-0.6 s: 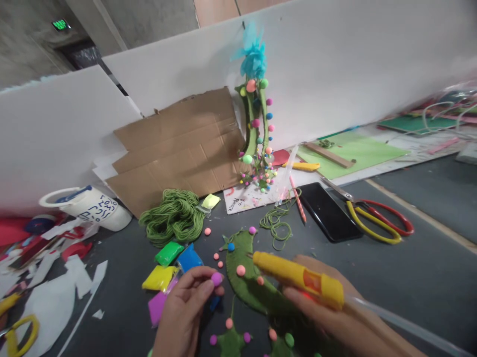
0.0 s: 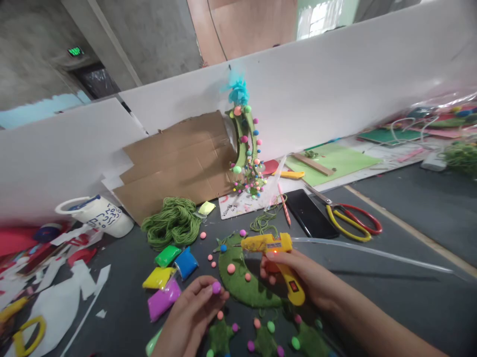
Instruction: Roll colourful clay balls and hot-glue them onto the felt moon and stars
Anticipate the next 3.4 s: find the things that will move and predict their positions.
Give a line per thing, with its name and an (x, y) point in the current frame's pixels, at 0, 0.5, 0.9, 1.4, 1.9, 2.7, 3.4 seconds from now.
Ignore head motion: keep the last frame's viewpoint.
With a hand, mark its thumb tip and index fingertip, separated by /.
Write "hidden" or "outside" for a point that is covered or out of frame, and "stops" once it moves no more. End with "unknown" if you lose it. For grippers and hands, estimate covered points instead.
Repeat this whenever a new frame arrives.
yellow hot glue gun: (274, 247) (274, 240) (297, 220) (302, 229) stops
purple clay ball: (216, 288) (217, 269) (230, 279) (252, 292) (271, 293) stops
left hand: (216, 285)/(216, 286) (217, 267)/(215, 265) (232, 280)/(232, 278) (253, 297)/(255, 296) (270, 297)/(272, 292) (271, 301)/(275, 300) (274, 299)/(275, 299)
right hand: (265, 255)/(263, 267) (266, 245)/(263, 255) (284, 227)/(281, 235) (290, 238)/(288, 247) stops

